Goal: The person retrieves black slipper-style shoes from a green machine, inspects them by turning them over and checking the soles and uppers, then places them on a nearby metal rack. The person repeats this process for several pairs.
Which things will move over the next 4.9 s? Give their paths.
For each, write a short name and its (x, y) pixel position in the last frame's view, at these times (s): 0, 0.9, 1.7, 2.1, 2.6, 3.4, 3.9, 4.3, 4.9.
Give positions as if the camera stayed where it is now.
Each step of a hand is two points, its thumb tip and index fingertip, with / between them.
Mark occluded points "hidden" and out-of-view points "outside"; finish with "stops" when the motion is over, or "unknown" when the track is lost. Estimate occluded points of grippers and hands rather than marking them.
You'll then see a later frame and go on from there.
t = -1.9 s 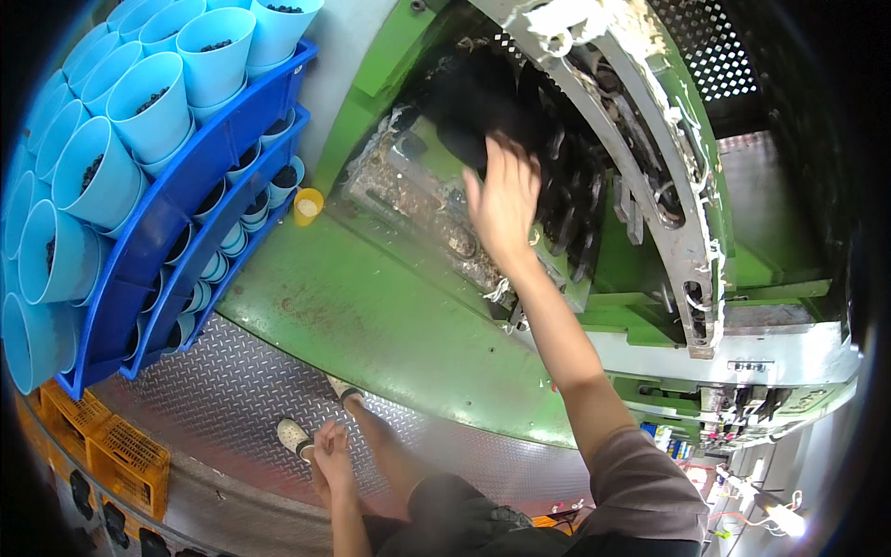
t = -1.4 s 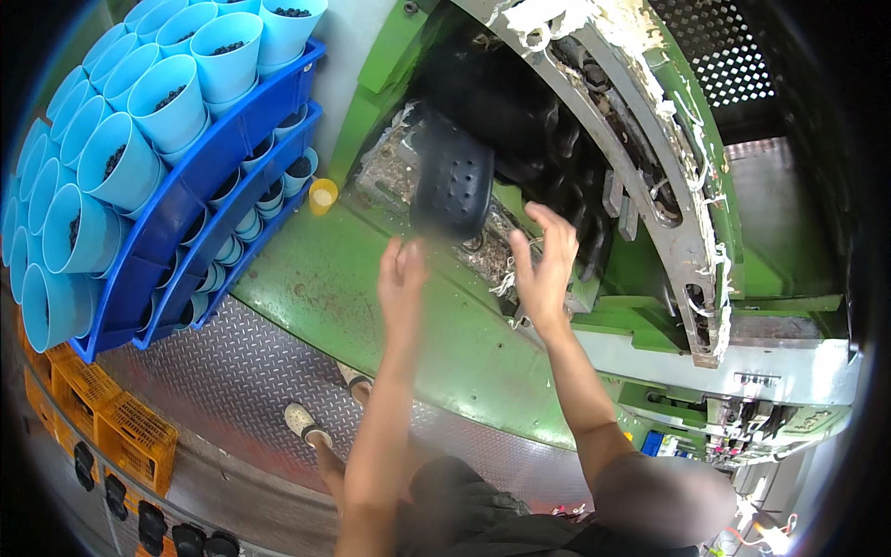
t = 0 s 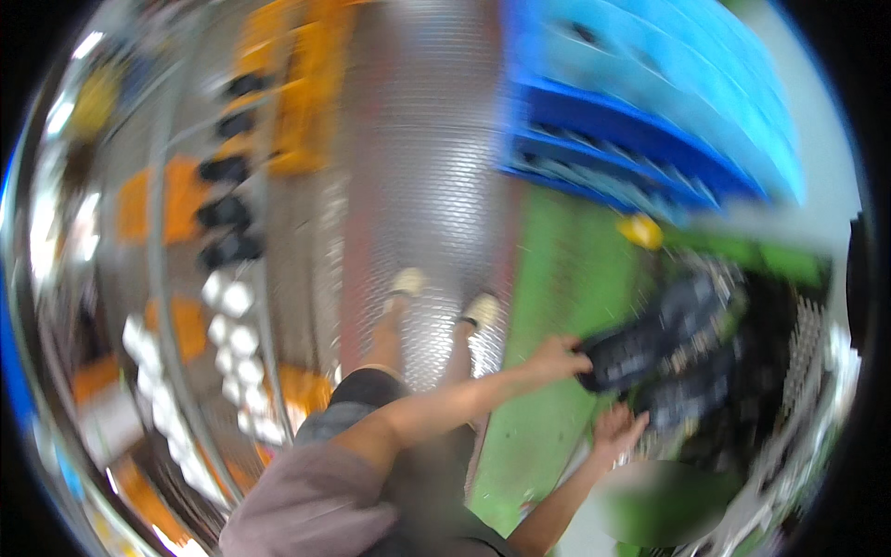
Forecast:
black slipper sole: (651, 334) (216, 150) hidden hidden hidden hidden hidden hidden (237, 120)
black slipper sole: (693, 387) (292, 78) hidden hidden hidden hidden hidden hidden (249, 71)
black slipper sole: hidden hidden hidden hidden hidden (726, 392) (709, 411) (658, 407) (434, 291)
left hand: (582, 366)/(577, 355) (222, 177)/(227, 179) (344, 217)/(348, 209) (470, 309)/(477, 304) (472, 356)/(473, 348) (440, 340)/(437, 324) (468, 347)/(473, 341) (600, 420)/(596, 393) (386, 347)/(374, 326)
right hand: (646, 420)/(631, 410) (276, 96)/(294, 97) (383, 226)/(389, 228) (640, 390)/(652, 389) (760, 428)/(780, 434) (690, 422)/(717, 421) (671, 427)/(695, 432) (586, 461)/(614, 467) (477, 361)/(477, 350)

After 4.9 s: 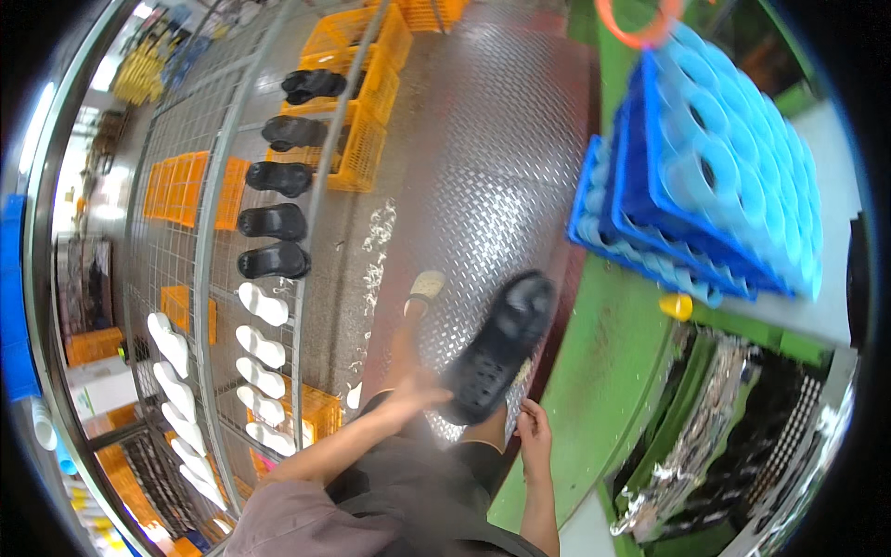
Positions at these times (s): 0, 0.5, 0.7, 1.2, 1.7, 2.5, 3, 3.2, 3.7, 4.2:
black slipper sole: (294, 132) (294, 132) (294, 132) (294, 132) (294, 132) (294, 132) (296, 132) (274, 137) (296, 146) (296, 135)
black slipper sole: (498, 348) (361, 110) (334, 50) hidden hidden hidden hidden hidden hidden hidden
left hand: (447, 396)/(434, 374) (342, 143)/(346, 144) (325, 69)/(334, 76) (385, 255)/(383, 260) (388, 313)/(385, 316) (324, 231)/(328, 237) (296, 152)/(303, 165) (274, 160)/(286, 163) (305, 169)/(311, 177) (317, 104)/(325, 109)
right hand: (526, 415)/(526, 404) (476, 318)/(481, 319) (465, 317)/(474, 318) (462, 337)/(466, 342) (510, 389)/(514, 391) (440, 229)/(444, 231) (462, 164)/(464, 167) (471, 142)/(473, 146) (478, 123)/(482, 129) (472, 126)/(477, 132)

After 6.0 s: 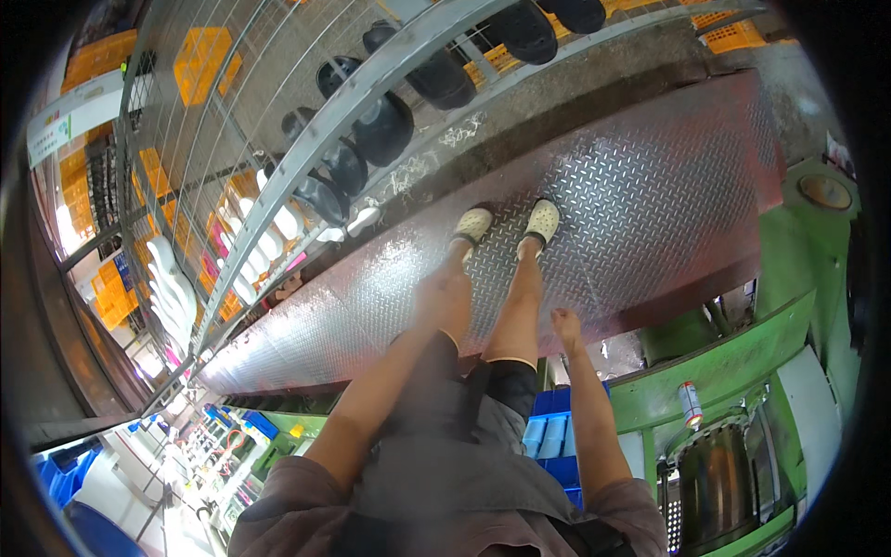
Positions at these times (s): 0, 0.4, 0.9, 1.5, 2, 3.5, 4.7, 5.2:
stacked pair of black slipper soles: (315, 192) (315, 192) (309, 197) (266, 412) (286, 539) (261, 556) (275, 545) (268, 550)
left hand: (459, 282)/(452, 282) (384, 276)/(385, 271) (323, 201)/(334, 206) (300, 398)/(302, 372) (277, 494)/(286, 442) (266, 525)/(282, 493) (282, 527)/(296, 510) (262, 514)/(307, 495)
right hand: (551, 309)/(555, 310) (490, 335)/(484, 332) (454, 372)/(465, 373) (335, 377)/(358, 352) (357, 495)/(367, 462) (295, 528)/(305, 527) (321, 525)/(321, 532) (305, 524)/(317, 523)

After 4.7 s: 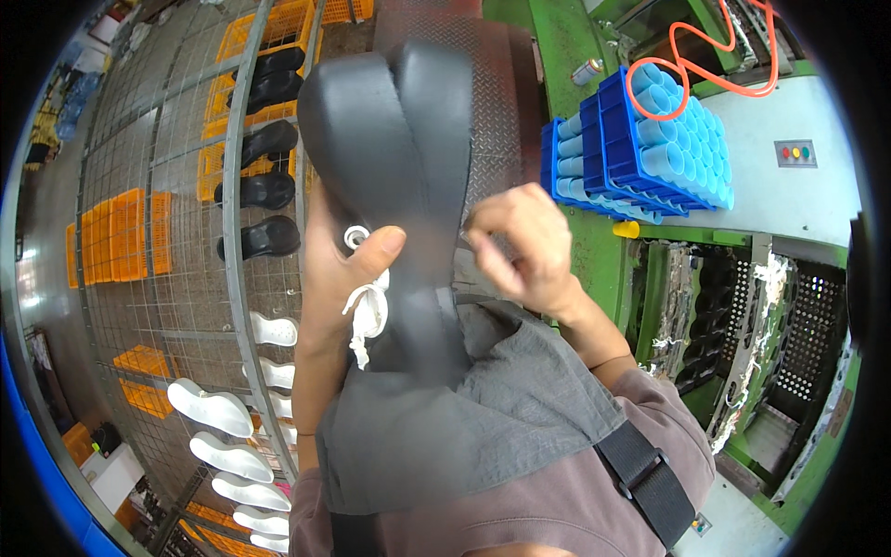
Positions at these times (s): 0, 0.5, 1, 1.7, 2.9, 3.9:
stacked pair of black slipper soles: (401, 209) (387, 201) (400, 202) (374, 183) (324, 241) (313, 243)
left hand: (398, 227)/(367, 162) (341, 214)/(367, 160) (282, 213)/(350, 170) (325, 221)/(327, 169) (303, 276)/(335, 231) (279, 290)/(289, 242)
right hand: (473, 239)/(481, 234) (451, 248)/(453, 222) (503, 192)/(481, 172) (483, 195)/(466, 159) (390, 193)/(371, 153) (362, 232)/(374, 196)

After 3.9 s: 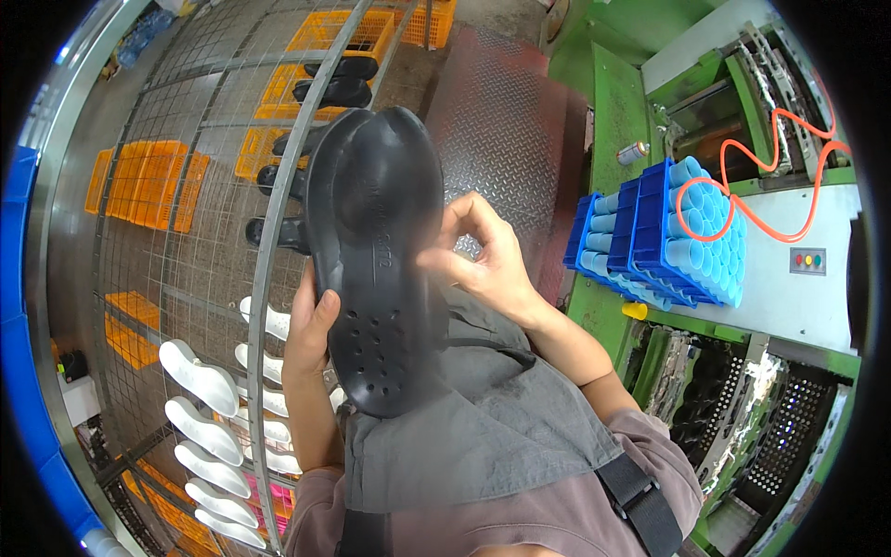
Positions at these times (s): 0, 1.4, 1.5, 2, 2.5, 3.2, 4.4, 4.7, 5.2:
stacked pair of black slipper soles: (377, 258) (409, 261) (436, 285) (420, 267) (295, 292) (284, 273) stops
left hand: (333, 291)/(343, 247) (373, 261)/(375, 238) (420, 272)/(419, 244) (377, 295)/(391, 282) (302, 294)/(307, 294) (330, 287)/(324, 285) (451, 325)/(444, 318) (444, 324)/(436, 317) (449, 343)/(436, 337)
right hand: (422, 260)/(442, 232) (472, 226)/(508, 183) (506, 213)/(533, 153) (464, 290)/(465, 272) (431, 283)/(435, 270) (496, 368)/(505, 365) outside outside outside

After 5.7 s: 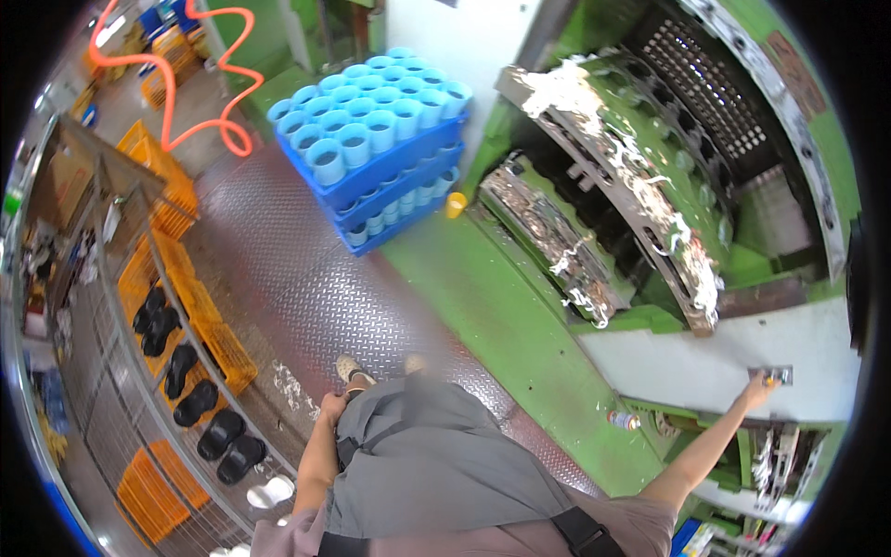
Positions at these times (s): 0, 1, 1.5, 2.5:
right hand: (764, 369)/(780, 379) (742, 378)/(762, 382) (741, 382)/(765, 383) (747, 377)/(768, 379)

